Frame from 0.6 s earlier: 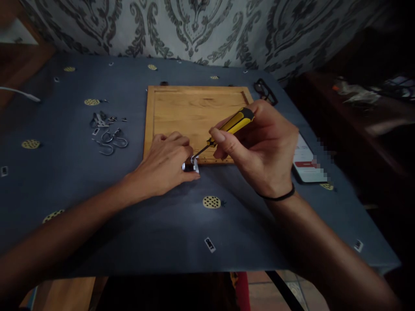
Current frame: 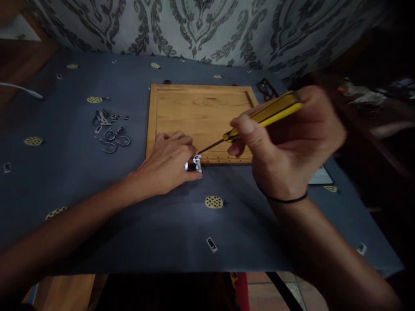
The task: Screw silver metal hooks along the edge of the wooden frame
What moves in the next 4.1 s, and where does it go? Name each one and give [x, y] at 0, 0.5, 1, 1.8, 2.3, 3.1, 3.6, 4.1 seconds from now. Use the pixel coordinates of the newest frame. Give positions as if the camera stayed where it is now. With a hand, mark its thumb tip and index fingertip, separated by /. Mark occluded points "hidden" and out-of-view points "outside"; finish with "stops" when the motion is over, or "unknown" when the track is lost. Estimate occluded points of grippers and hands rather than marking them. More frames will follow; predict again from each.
yellow and black screwdriver: [250, 124] [237, 131] [229, 141] [252, 129] [241, 134] [224, 128] [237, 129] [234, 133]
right hand: [232, 120]/[268, 127] [221, 129]/[250, 133] [205, 153]/[229, 144] [234, 126]/[269, 135] [232, 129]/[255, 138] [212, 135]/[217, 127] [215, 131]/[245, 136] [214, 135]/[239, 138]

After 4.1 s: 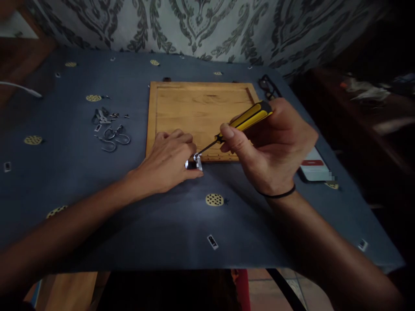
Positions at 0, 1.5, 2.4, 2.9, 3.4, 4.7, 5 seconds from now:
yellow and black screwdriver: [235, 130] [229, 133] [270, 117] [239, 132] [232, 131] [253, 122] [240, 129]
right hand: [215, 132]/[240, 135] [210, 146]/[227, 135] [244, 116]/[260, 125] [222, 127]/[240, 138] [215, 135]/[219, 126] [237, 120]/[249, 118] [224, 130]/[237, 129]

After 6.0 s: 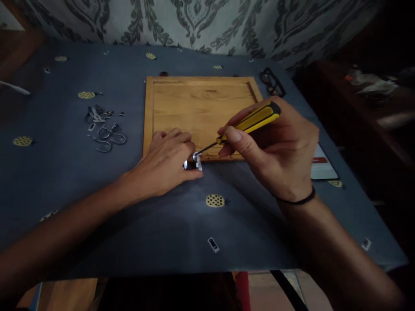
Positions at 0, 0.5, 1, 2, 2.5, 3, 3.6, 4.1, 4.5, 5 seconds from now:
yellow and black screwdriver: [239, 131] [232, 129] [246, 129] [243, 130] [243, 129] [239, 128] [239, 133] [243, 133] [241, 132] [228, 128]
right hand: [222, 132]/[231, 130] [205, 135]/[235, 138] [226, 127]/[242, 133] [225, 129]/[227, 125] [235, 128]/[225, 123] [232, 132]/[223, 130] [224, 131]/[234, 135] [227, 128]/[237, 133] [222, 131]/[229, 132] [223, 134]/[210, 132]

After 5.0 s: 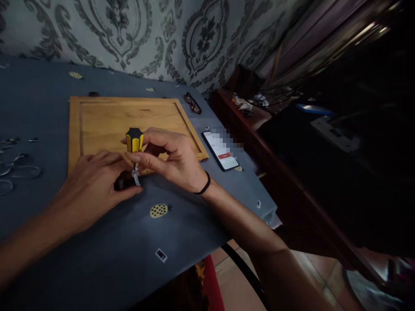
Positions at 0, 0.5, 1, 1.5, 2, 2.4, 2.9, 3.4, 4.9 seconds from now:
yellow and black screwdriver: [135, 149] [141, 149] [143, 150] [153, 147] [145, 149] [145, 151] [157, 145] [155, 147] [160, 143]
right hand: [123, 157]/[126, 153] [119, 161]/[143, 156] [127, 150]/[149, 155] [138, 145]/[155, 157] [125, 154]/[148, 155] [132, 161]/[132, 149] [139, 148]/[146, 145] [140, 149]/[148, 149] [140, 143]/[156, 149]

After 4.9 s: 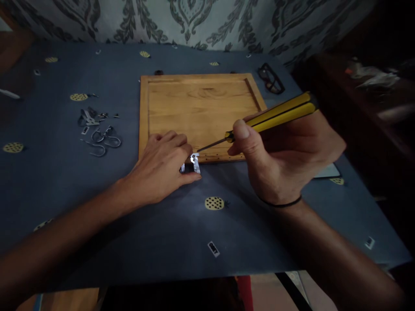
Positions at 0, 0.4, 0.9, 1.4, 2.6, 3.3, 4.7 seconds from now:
yellow and black screwdriver: [257, 126] [245, 130] [249, 131] [271, 122] [238, 131] [251, 130] [245, 128]
right hand: [228, 124]/[242, 135] [220, 129]/[236, 140] [220, 130]/[236, 142] [235, 125]/[242, 143] [216, 145]/[213, 129] [219, 132]/[231, 140] [219, 129]/[229, 137]

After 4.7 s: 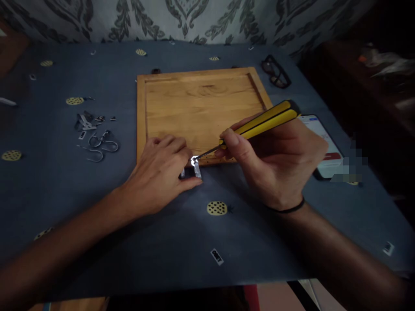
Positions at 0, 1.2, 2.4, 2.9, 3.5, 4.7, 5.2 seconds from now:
yellow and black screwdriver: [248, 132] [241, 137] [225, 105] [203, 107] stops
left hand: [197, 177]/[189, 164] [198, 178]/[189, 163] [199, 178]/[189, 165] [197, 176]/[190, 163] [197, 177]/[189, 165] [113, 138]/[117, 139] unknown
right hand: [219, 133]/[230, 140] [207, 147]/[220, 143] [234, 93]/[232, 100] [223, 94]/[214, 102] [205, 166]/[195, 162] [204, 168]/[194, 164] [202, 169]/[194, 162]

